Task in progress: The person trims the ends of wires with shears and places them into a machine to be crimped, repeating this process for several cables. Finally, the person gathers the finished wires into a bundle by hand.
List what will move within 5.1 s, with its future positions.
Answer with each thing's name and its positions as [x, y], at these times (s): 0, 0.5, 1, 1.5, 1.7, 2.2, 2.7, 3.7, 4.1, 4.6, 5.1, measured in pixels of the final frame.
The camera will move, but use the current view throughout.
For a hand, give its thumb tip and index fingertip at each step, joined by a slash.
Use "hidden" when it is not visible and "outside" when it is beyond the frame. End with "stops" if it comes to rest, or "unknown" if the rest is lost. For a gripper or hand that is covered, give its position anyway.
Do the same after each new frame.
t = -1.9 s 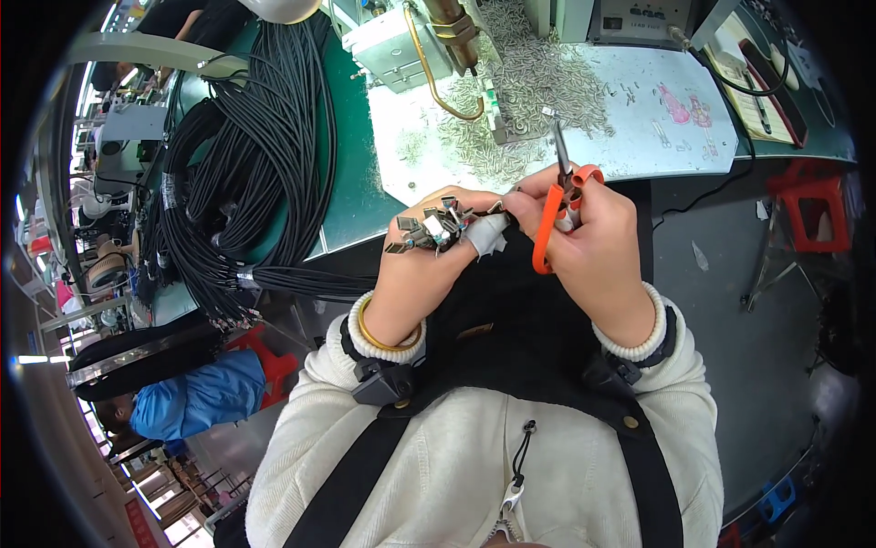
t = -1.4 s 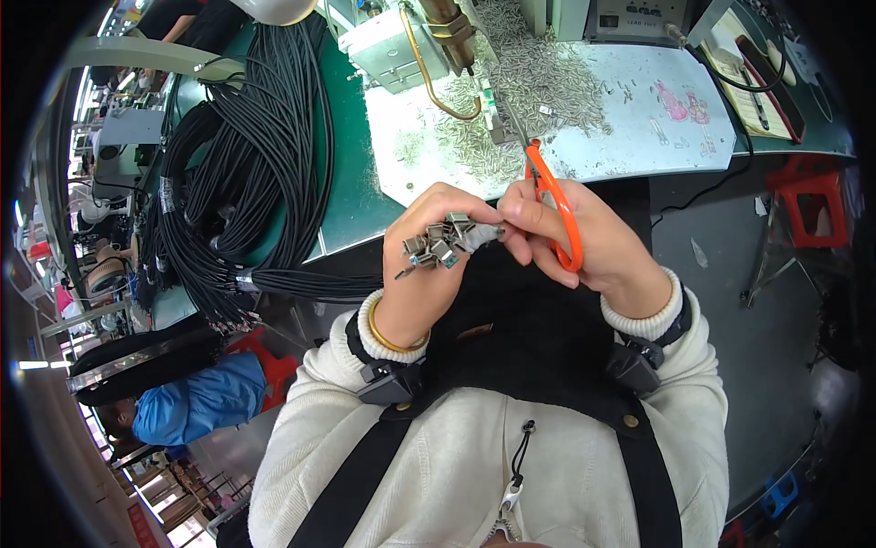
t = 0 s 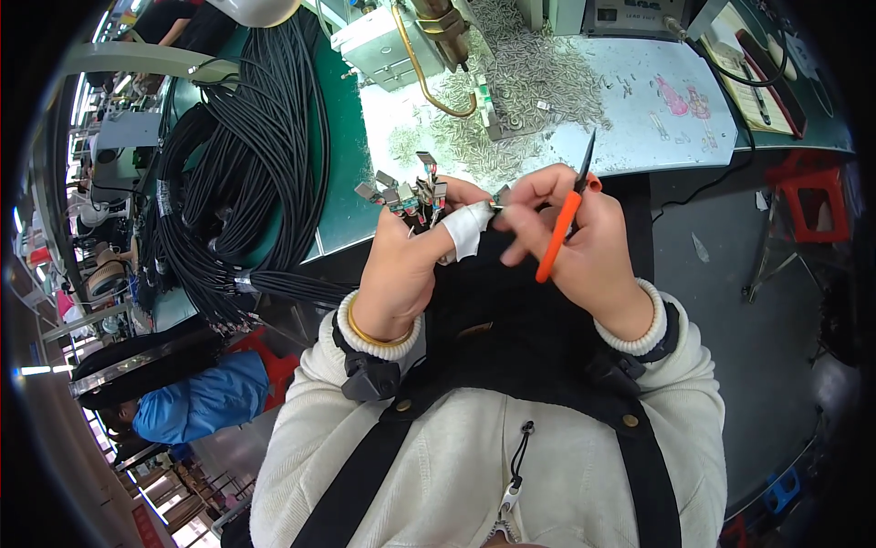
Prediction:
orange-handled shears: [575, 200] [513, 228] [528, 73] [525, 69] [525, 69] [558, 156] [533, 158] [510, 258] [564, 204] [507, 231] [559, 84]
bundle of black cables with metal connectors: [419, 214] [410, 193] [421, 117] [413, 112] [412, 112] [411, 203] [429, 246] [422, 227] [409, 220] [400, 212] [416, 119]
left hand: [476, 216]/[478, 201] [467, 194]/[468, 176] [456, 104]/[459, 102] [455, 106]/[451, 102] [457, 106]/[453, 100] [466, 195]/[468, 168] [472, 215]/[470, 197] [480, 226]/[471, 202] [468, 218]/[466, 200] [463, 207]/[463, 191] [457, 106]/[461, 101]
right hand: [514, 212]/[518, 208] [495, 246]/[519, 245] [499, 94]/[506, 100] [489, 92]/[495, 103] [489, 92]/[496, 101] [499, 158]/[522, 140] [490, 197]/[504, 226] [509, 211]/[501, 199] [497, 214]/[503, 199] [489, 248]/[515, 239] [510, 100]/[517, 115]

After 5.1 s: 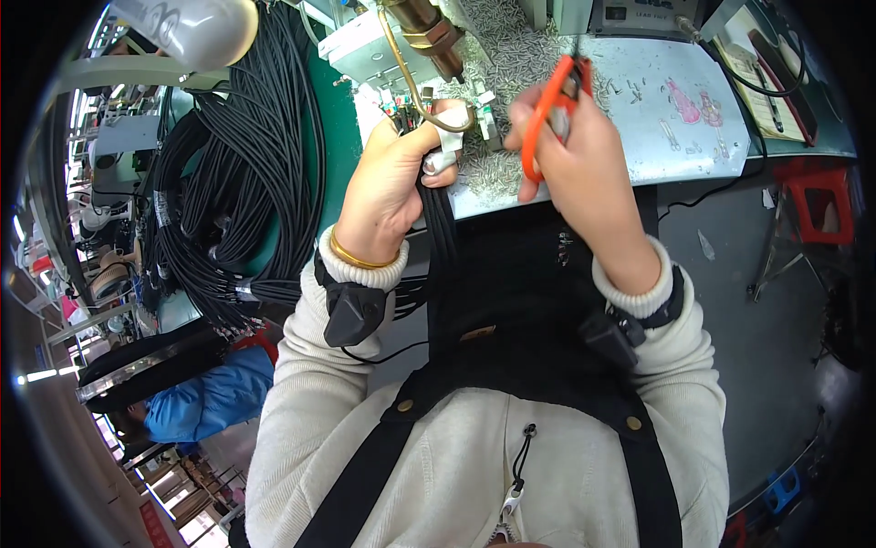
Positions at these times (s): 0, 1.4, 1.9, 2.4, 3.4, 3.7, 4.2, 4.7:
orange-handled shears: [564, 90] [558, 213] [533, 184] [527, 297] [573, 220] [513, 247] [582, 130] [532, 64]
bundle of black cables with metal connectors: [412, 129] [414, 236] [410, 250] [411, 235] [411, 237] [406, 236] [409, 131] [407, 119]
left hand: [455, 114]/[460, 107] [476, 231]/[484, 205] [471, 242]/[470, 224] [471, 242]/[467, 220] [472, 229]/[471, 215] [469, 220]/[465, 202] [452, 121]/[457, 117] [453, 113]/[454, 109]
right hand: [511, 108]/[518, 124] [510, 193]/[526, 185] [493, 234]/[507, 248] [520, 238]/[499, 224] [508, 231]/[519, 222] [504, 260]/[526, 251] [526, 148]/[533, 155] [492, 90]/[500, 103]

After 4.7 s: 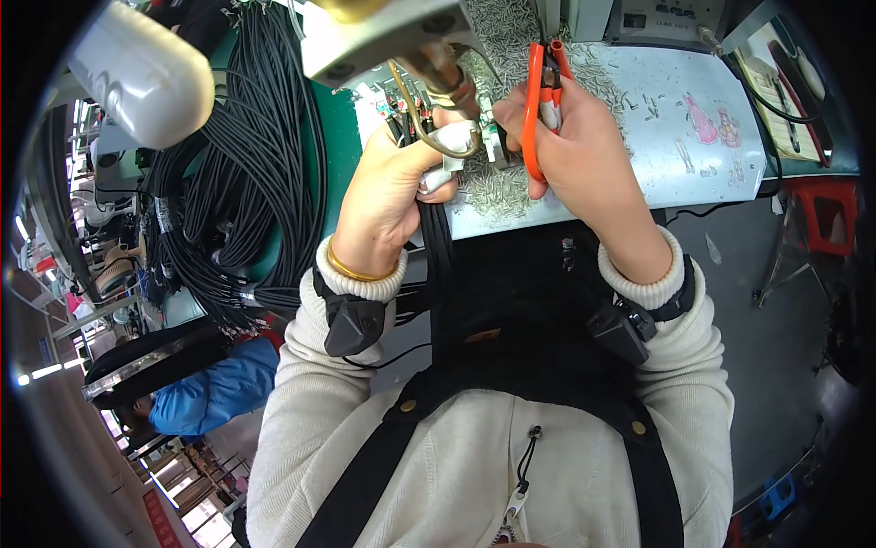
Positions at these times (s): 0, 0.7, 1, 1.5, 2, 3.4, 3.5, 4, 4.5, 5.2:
orange-handled shears: [543, 77] [556, 126] [542, 243] [546, 215] [523, 312] [515, 260] [519, 255] [539, 79] [532, 81] [590, 161]
bundle of black cables with metal connectors: [409, 134] [411, 178] [419, 252] [419, 282] [406, 256] [406, 237] [407, 209] [413, 133] [407, 140] [404, 225]
left hand: [458, 128]/[459, 123] [458, 178]/[473, 159] [474, 246]/[488, 223] [475, 261]/[475, 249] [474, 258]/[471, 243] [470, 235]/[469, 212] [467, 213]/[470, 195] [458, 124]/[462, 117] [462, 136]/[449, 121] [457, 218]/[471, 192]
right hand: [500, 105]/[509, 116] [515, 148]/[519, 154] [528, 204]/[545, 193] [505, 265]/[525, 279] [525, 256]/[503, 240] [492, 275]/[520, 263] [493, 269]/[514, 263] [502, 107]/[507, 117] [500, 113]/[498, 120] [531, 172]/[537, 167]

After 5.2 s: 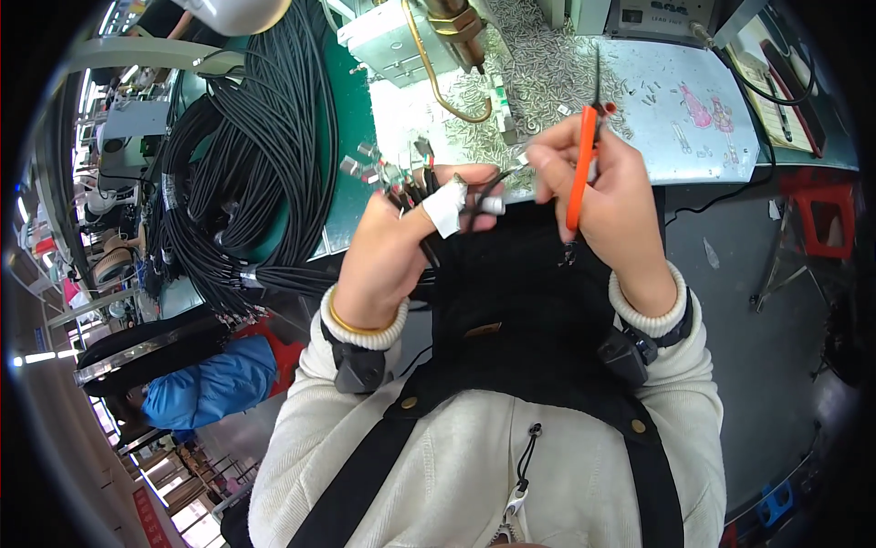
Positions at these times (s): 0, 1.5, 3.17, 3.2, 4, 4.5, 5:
orange-handled shears: [591, 134] [570, 197] [546, 68] [546, 68] [519, 209] [529, 195] [523, 293]
bundle of black cables with metal connectors: [415, 192] [431, 230] [423, 113] [423, 113] [438, 229] [421, 221] [412, 229]
left hand: [467, 186]/[480, 165] [487, 224]/[486, 201] [467, 107]/[469, 106] [468, 109]/[468, 108] [482, 215]/[486, 200] [477, 221]/[472, 209] [475, 234]/[473, 218]
right hand: [537, 142]/[543, 141] [516, 215]/[518, 215] [504, 96]/[512, 101] [505, 96]/[512, 101] [513, 173]/[533, 173] [495, 225]/[506, 234] [521, 232]/[506, 217]

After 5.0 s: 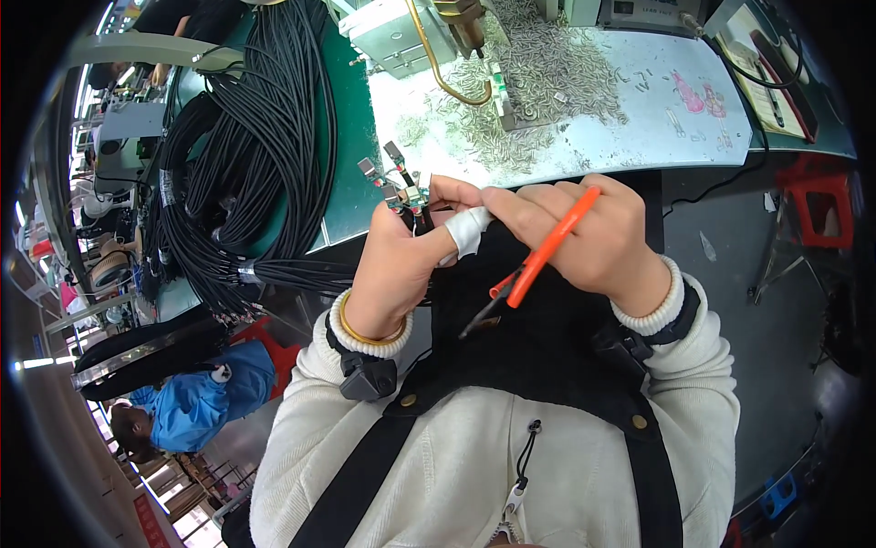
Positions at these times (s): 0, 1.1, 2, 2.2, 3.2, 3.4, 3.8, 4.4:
orange-handled shears: [527, 274] [508, 226] [542, 57] [538, 55] [544, 170] [576, 167] [599, 183] [546, 178]
bundle of black cables with metal connectors: [415, 212] [406, 206] [425, 97] [423, 98] [485, 239] [455, 229] [451, 215] [437, 226]
left hand: [478, 218]/[475, 202] [470, 198]/[470, 181] [468, 94]/[474, 93] [466, 96]/[468, 94] [519, 250]/[536, 214] [506, 237]/[508, 200] [507, 225]/[498, 183] [498, 223]/[500, 214]
right hand: [522, 214]/[508, 198] [492, 245]/[519, 233] [505, 80]/[509, 89] [503, 80]/[506, 88] [499, 187]/[497, 178] [528, 172]/[526, 171] [542, 179]/[535, 181] [511, 196]/[523, 244]

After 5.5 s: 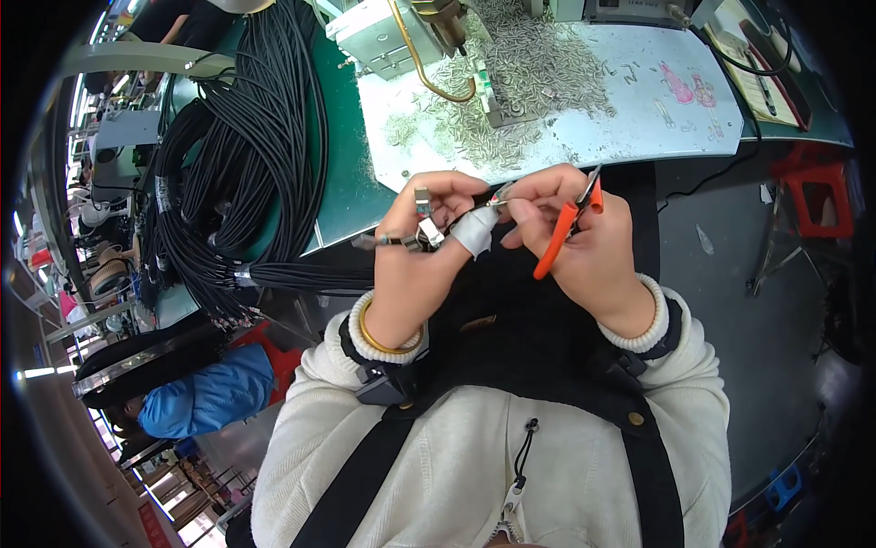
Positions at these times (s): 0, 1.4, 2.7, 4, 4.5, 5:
orange-handled shears: [571, 216] [530, 49] [574, 192] [484, 258] [544, 161] [521, 151]
bundle of black cables with metal connectors: [427, 233] [411, 100] [430, 220] [396, 228] [412, 231] [433, 260]
left hand: [484, 216]/[480, 195] [454, 96]/[462, 89] [484, 221]/[508, 211] [452, 231]/[461, 195] [466, 245]/[494, 245] [462, 229]/[478, 203]
right hand: [518, 214]/[516, 201] [495, 76]/[497, 87] [528, 174]/[524, 168] [454, 274]/[450, 258] [477, 190]/[467, 192] [486, 177]/[509, 208]

